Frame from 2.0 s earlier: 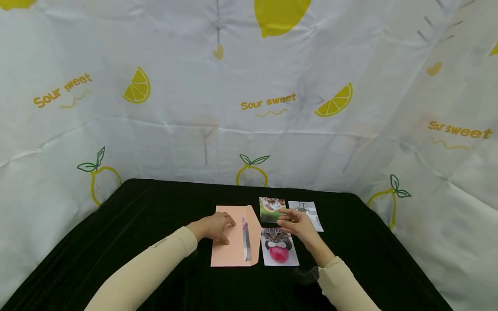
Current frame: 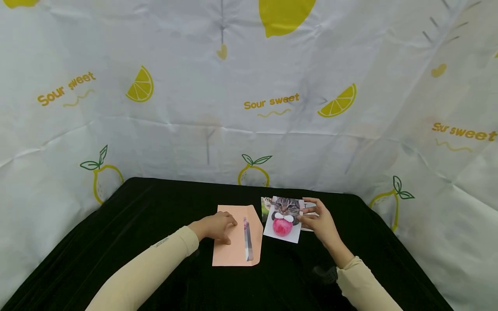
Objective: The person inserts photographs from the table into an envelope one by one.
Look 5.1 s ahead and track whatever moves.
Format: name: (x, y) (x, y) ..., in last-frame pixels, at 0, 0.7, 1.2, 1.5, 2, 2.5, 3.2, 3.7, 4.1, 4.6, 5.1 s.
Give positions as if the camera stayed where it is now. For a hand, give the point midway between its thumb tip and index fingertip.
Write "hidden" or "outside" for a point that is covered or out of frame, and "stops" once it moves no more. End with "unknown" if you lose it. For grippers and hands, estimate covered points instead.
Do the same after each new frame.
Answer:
photo of cat with pink bubble: (283, 219) (270, 224) (267, 234) (264, 236) (260, 238) (258, 239) (256, 239) (256, 240) (254, 240) stops
right hand: (307, 208) (289, 216) (285, 221) (282, 223) (275, 226) (269, 226) (268, 229) (266, 231) (261, 233) stops

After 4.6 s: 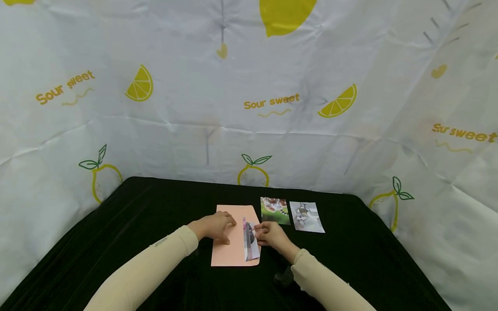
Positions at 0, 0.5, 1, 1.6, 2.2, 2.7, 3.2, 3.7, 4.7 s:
right hand: (260, 235) (258, 235) (254, 238) (254, 239) (256, 232) (297, 203) (324, 213) (323, 221) (324, 215)

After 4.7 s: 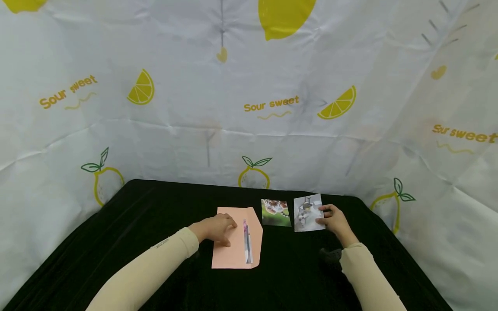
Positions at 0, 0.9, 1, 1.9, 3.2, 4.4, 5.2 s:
pale gray cat photo: (309, 213) (276, 214) (274, 218) (266, 228) (259, 239) (255, 239) (252, 238)
right hand: (325, 216) (293, 220) (290, 223) (281, 233) (269, 241) (266, 237) (259, 238)

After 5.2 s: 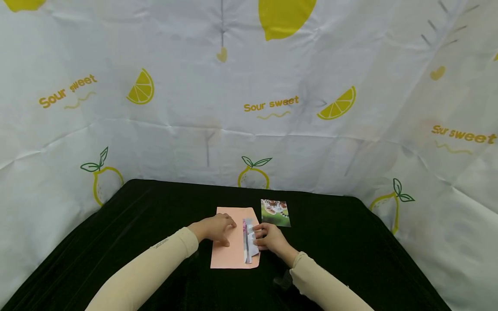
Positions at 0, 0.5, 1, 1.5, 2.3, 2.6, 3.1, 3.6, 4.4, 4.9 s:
green-background cat photo: (275, 213) (275, 213) (275, 213) (275, 213) (275, 213) (275, 213) (275, 213) (275, 213) (274, 212) (278, 201)
right hand: (259, 238) (257, 239) (256, 241) (255, 242) (255, 243) (262, 230) (293, 212) (292, 213) (288, 215) (293, 205)

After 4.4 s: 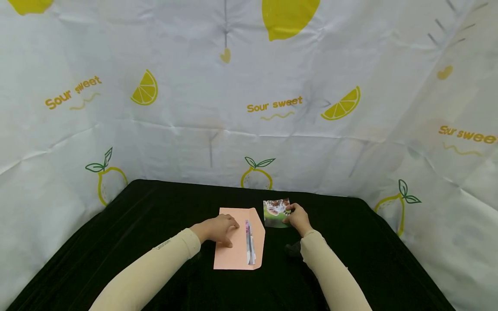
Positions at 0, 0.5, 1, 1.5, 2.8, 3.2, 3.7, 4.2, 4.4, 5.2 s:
green-background cat photo: (277, 213) (281, 202) (277, 214) (272, 228) (267, 239) (264, 243) (261, 241) (260, 241) (260, 240) (255, 240)
right hand: (291, 216) (296, 206) (292, 218) (287, 233) (281, 244) (278, 248) (271, 245) (274, 238) (272, 238) (261, 241)

